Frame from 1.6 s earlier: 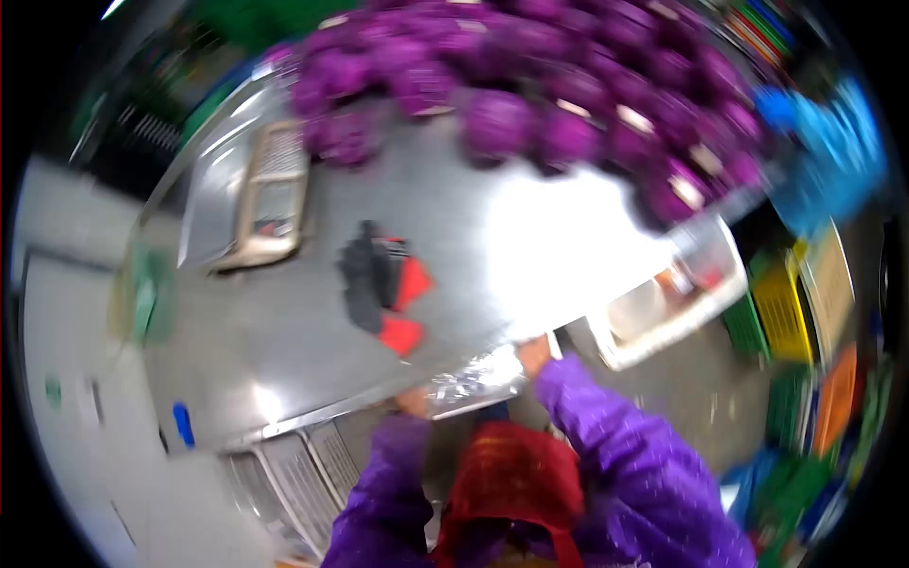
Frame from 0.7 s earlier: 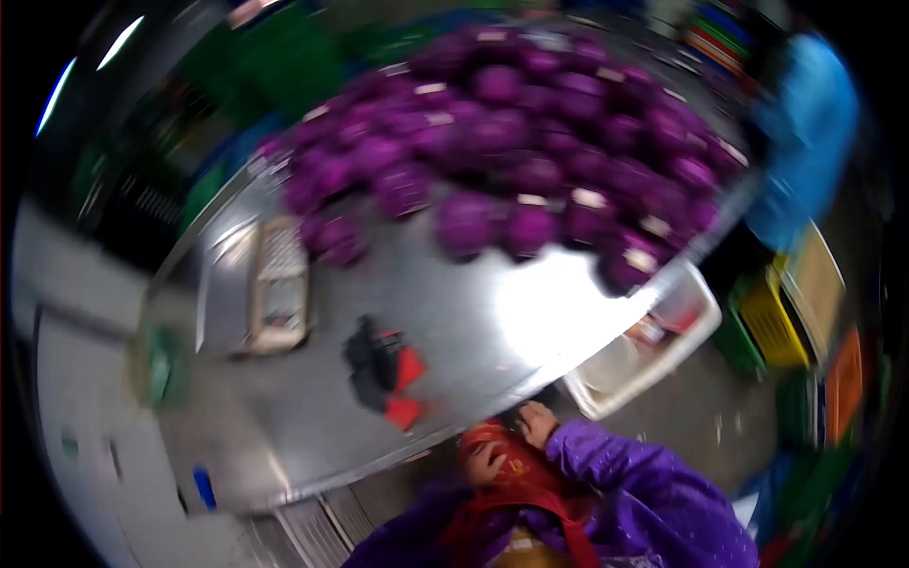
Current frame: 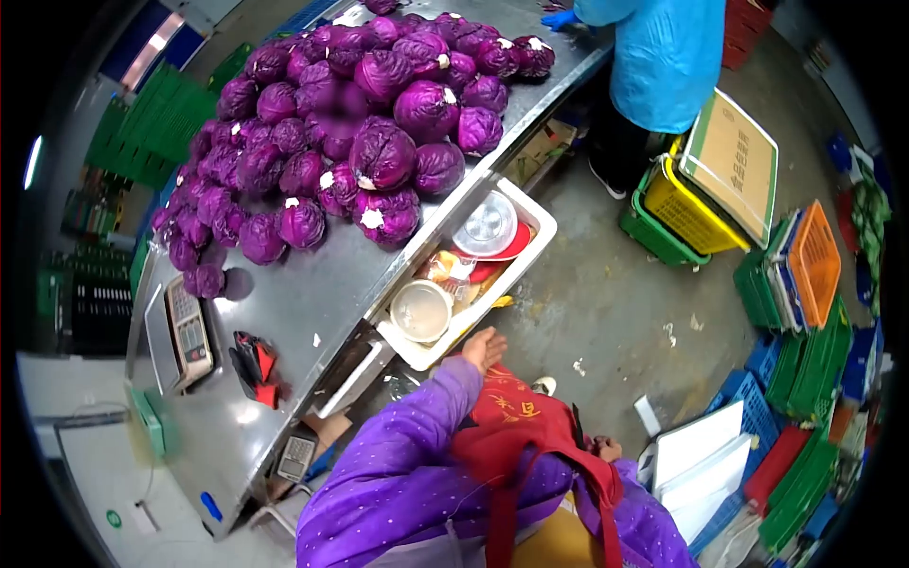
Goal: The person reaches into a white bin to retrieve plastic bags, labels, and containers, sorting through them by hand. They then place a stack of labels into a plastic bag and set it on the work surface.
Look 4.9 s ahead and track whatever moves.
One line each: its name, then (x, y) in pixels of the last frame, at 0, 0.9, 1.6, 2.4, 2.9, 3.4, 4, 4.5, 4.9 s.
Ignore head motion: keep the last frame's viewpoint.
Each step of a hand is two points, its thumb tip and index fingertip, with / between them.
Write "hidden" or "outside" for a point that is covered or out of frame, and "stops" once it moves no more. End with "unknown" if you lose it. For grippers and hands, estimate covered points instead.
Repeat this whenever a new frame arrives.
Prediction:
left hand: (488, 329)/(493, 331) (511, 389)/(506, 386) (559, 534)/(550, 525) (386, 549)/(386, 547) (376, 522)/(376, 519) (366, 532)/(366, 529) (371, 531)/(371, 529) (381, 506)/(381, 503) (360, 494)/(360, 491)
right hand: (596, 441)/(595, 440) (649, 315)/(646, 317) (561, 375)/(564, 380) (281, 484)/(282, 485) (252, 491)/(250, 485) (252, 474)/(250, 472) (270, 497)/(272, 497) (332, 449)/(323, 444) (308, 457)/(305, 455)

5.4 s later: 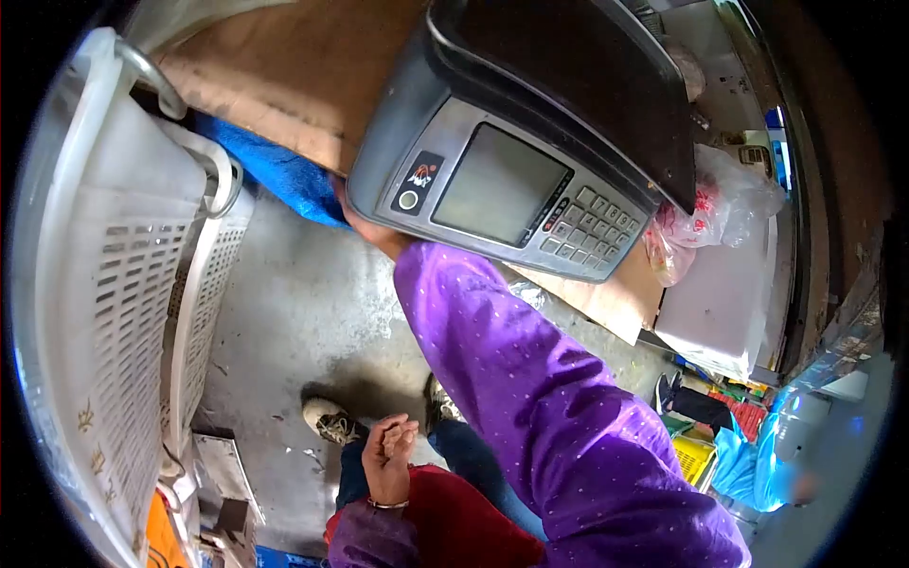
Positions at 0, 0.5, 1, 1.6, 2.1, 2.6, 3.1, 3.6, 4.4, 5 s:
blue woven sack: (277, 170) (285, 178) (280, 179) (253, 155) (263, 178) (291, 169) (292, 176) (297, 181) (307, 171) (313, 185)
tied bundle of clear plastic bags: hidden hidden hidden hidden hidden hidden hidden (337, 125) (345, 121) (354, 152)
left hand: (409, 433)/(403, 419) (408, 413)/(403, 401) (431, 428)/(425, 415) (301, 255)/(293, 228) (297, 218)/(289, 209) (284, 183)/(286, 167) (324, 210)/(315, 193) (347, 221)/(349, 201) (362, 146)/(370, 139) (374, 102)/(379, 99)
right hand: (330, 203)/(346, 190) (318, 210)/(325, 196) (313, 207)/(312, 194) (333, 193)/(327, 177) (327, 164)/(326, 130) (349, 121)/(360, 82) (366, 165)/(374, 129) (391, 144)/(401, 118) (409, 160)/(416, 142) (421, 178)/(421, 163)

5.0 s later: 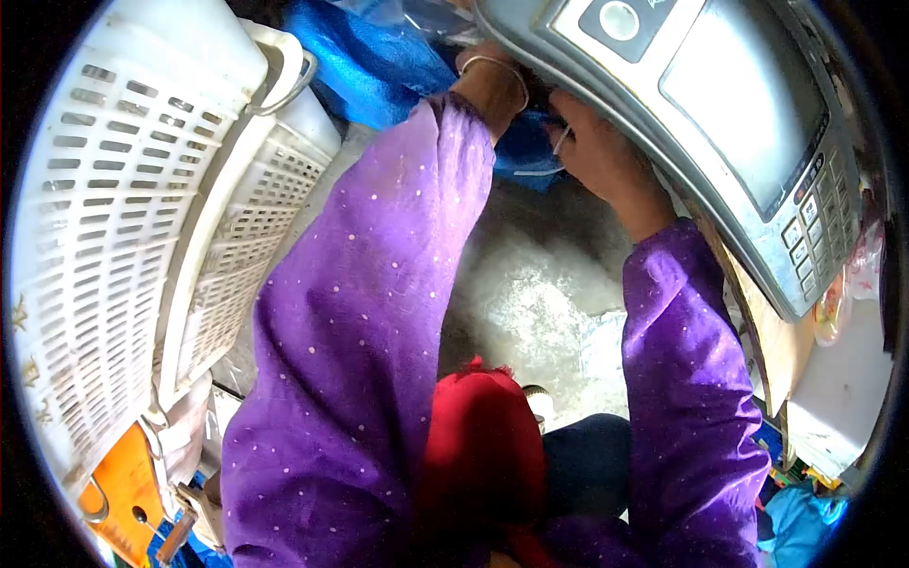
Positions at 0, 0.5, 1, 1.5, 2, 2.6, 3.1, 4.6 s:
blue woven sack: (419, 78) (425, 132) (459, 137) (461, 108) (462, 115) (451, 81) stops
tied bundle of clear plastic bags: (479, 77) (487, 107) (471, 101) (470, 109) (452, 58) (463, 218) (474, 235) hidden
left hand: (509, 27)/(514, 29) (445, 70)/(457, 71) (430, 80)/(440, 80) (439, 107)/(438, 98) (385, 53)/(394, 30) (372, 235)/(382, 212) (388, 273)/(398, 250) unknown
right hand: (562, 129)/(564, 110) (564, 173)/(550, 131) (551, 144)/(553, 121) (557, 95)/(575, 78) (570, 67)/(589, 53) (605, 139)/(598, 126) (574, 246)/(561, 232) unknown

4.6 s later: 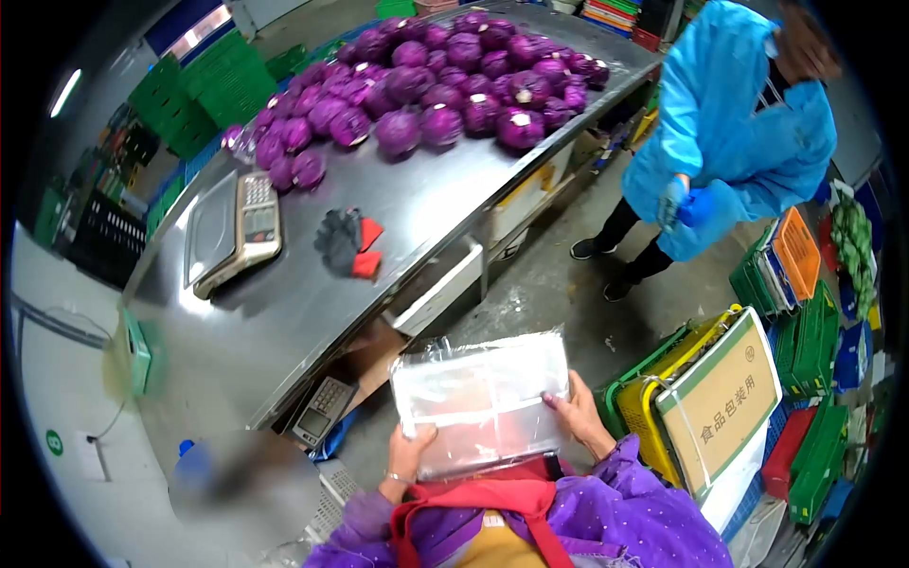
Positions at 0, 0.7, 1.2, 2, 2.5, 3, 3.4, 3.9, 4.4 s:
tied bundle of clear plastic bags: (483, 402) (762, 230) (816, 247) (808, 133) (757, 72) (708, 31) (670, 6) outside outside
left hand: (435, 432)/(426, 418) (688, 247)/(685, 250) (766, 242)/(763, 246) (779, 132)/(776, 139) (732, 88)/(735, 89) (703, 41)/(706, 43) (661, 17)/(663, 19) outside outside
right hand: (546, 397)/(554, 375) (769, 296)/(764, 298) (814, 303)/(809, 302) (820, 177)/(818, 175) (774, 93)/(772, 91) (710, 33)/(706, 28) outside outside outside

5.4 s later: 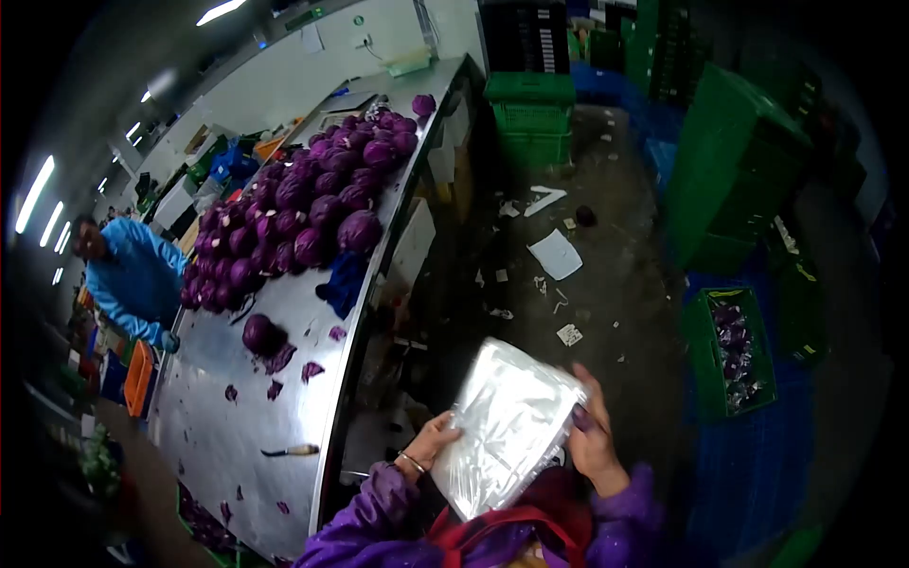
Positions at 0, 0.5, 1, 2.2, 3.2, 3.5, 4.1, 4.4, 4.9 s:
tied bundle of clear plastic bags: (507, 426) (414, 146) (413, 77) (422, 91) stops
small dark red cabbage: (585, 216) (585, 216) (585, 216) (509, 200) (259, 382) hidden hidden hidden hidden
left hand: (460, 434)/(465, 418) (402, 161)/(417, 158) (403, 77)/(406, 84) (502, 123)/(502, 139) (263, 305)/(251, 316) (286, 187)/(274, 188) (472, 89)/(468, 91) (467, 95)/(459, 94) (459, 93)/(452, 93)
right hand: (571, 418)/(569, 376) (573, 210)/(569, 212) (587, 162)/(588, 171) (517, 117)/(505, 118) (466, 135)/(469, 140) (503, 142)/(509, 144) (486, 87)/(485, 87) (468, 84)/(462, 81) (470, 89)/(469, 90)

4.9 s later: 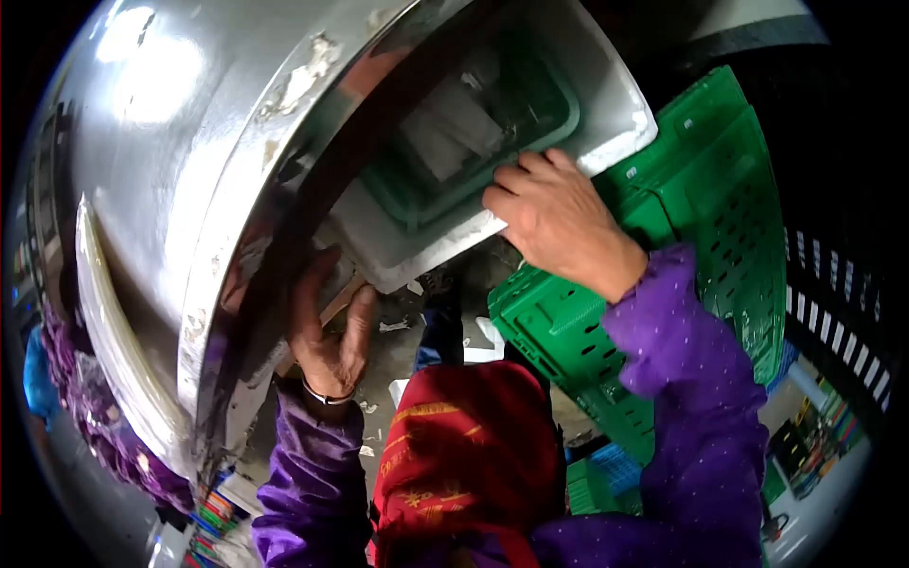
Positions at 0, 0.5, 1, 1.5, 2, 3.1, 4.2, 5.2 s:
white foam bin with green trays: (483, 149) (483, 110) (432, 177) (371, 233) stops
white foam bin with bags and labels: (270, 312) (270, 312) (270, 312) (299, 400) (323, 374) (350, 341) stops
wrapped stack of white pads: hidden hidden hidden (265, 369) (306, 397) (693, 298) (566, 394) (566, 394)
open clear pack of plastic bags: hidden hidden hidden (297, 384) (297, 384) (307, 341) (303, 336) (307, 427)
left hand: (362, 291)/(330, 252) (417, 132)/(375, 135) (319, 308)/(286, 293) (366, 430)/(360, 418) (380, 440)/(370, 434) (340, 342)/(314, 336) (324, 353)/(269, 339) (278, 405)/(282, 395)
right hand: (512, 213)/(501, 204) (506, 223)/(501, 205) (472, 238)/(471, 191) (311, 342)/(284, 330) (317, 387)/(304, 348) (724, 352)/(711, 322) (418, 413)/(416, 388) (345, 376)/(348, 347)

